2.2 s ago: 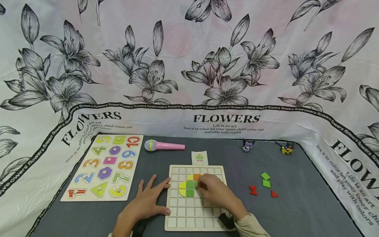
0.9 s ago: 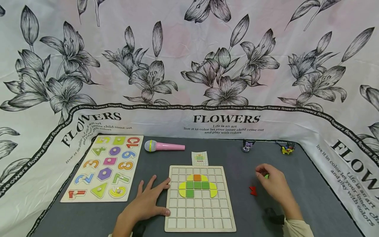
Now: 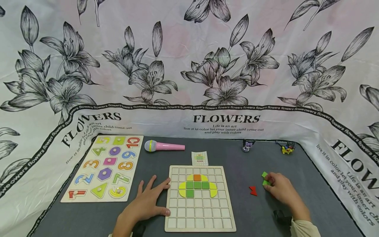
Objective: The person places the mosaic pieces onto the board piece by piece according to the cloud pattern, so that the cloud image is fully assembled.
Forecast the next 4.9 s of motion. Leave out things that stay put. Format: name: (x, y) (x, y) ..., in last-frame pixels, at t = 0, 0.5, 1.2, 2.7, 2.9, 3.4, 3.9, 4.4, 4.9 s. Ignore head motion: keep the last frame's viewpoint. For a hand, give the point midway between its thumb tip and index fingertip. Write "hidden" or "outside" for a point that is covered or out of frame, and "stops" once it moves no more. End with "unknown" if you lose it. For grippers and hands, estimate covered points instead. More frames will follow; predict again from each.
green square tile: (266, 184) (262, 181) (235, 182) (198, 193) stops
right hand: (266, 182) (264, 180) (237, 179) (202, 191) (202, 192) (202, 191) (219, 181) (244, 173) (264, 171)

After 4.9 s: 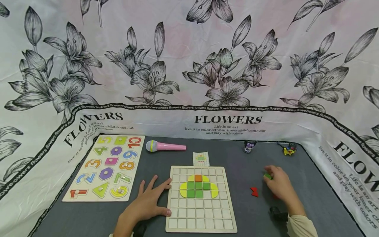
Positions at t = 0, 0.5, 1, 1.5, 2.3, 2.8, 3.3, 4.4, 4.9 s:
green square tile: (268, 176) (267, 177) (250, 177) (232, 182) (208, 193) (206, 194) stops
right hand: (265, 172) (268, 175) (252, 175) (234, 180) (212, 190) (209, 192) (207, 191) (253, 188) (252, 191)

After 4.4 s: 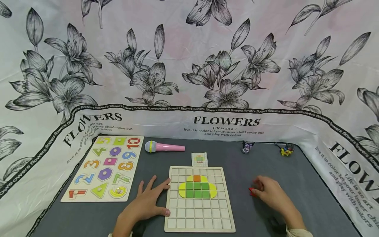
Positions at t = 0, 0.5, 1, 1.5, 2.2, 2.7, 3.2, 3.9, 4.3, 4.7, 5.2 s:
red triangle tile: (253, 194) (251, 191) (240, 186) (224, 187) (195, 198) (190, 204) stops
right hand: (252, 188) (251, 190) (241, 185) (225, 185) (198, 196) (192, 202) (191, 202) (192, 203) (201, 198) (219, 189) (240, 182)

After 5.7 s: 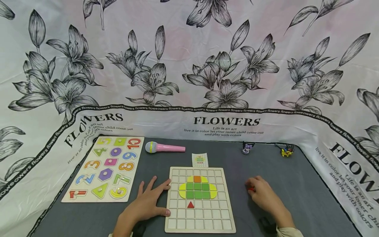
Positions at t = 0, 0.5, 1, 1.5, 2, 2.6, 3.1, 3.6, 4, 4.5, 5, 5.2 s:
red triangle tile: (251, 189) (251, 189) (242, 190) (227, 193) (216, 196) (206, 202) (203, 204) (201, 204) stops
right hand: (248, 187) (251, 188) (244, 188) (229, 190) (218, 193) (208, 199) (206, 201) (203, 203) (199, 204) (199, 204) (216, 191) (224, 186)

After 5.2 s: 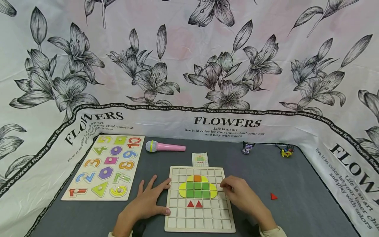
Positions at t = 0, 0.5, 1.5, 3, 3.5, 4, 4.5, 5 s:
red triangle tile: (274, 197) (274, 197) (274, 197) (260, 189) (246, 191) (233, 195) (222, 201) (214, 204)
right hand: (224, 187) (245, 176) (274, 194) (263, 185) (249, 188) (236, 192) (225, 197) (216, 200)

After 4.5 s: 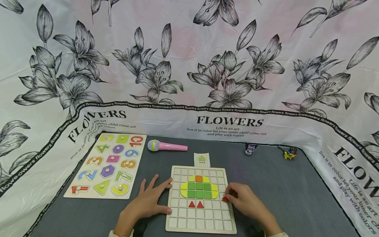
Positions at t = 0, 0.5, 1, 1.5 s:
red triangle tile: (226, 199) (217, 203) (209, 204) hidden
right hand: (228, 195) (219, 199) (210, 201) unknown

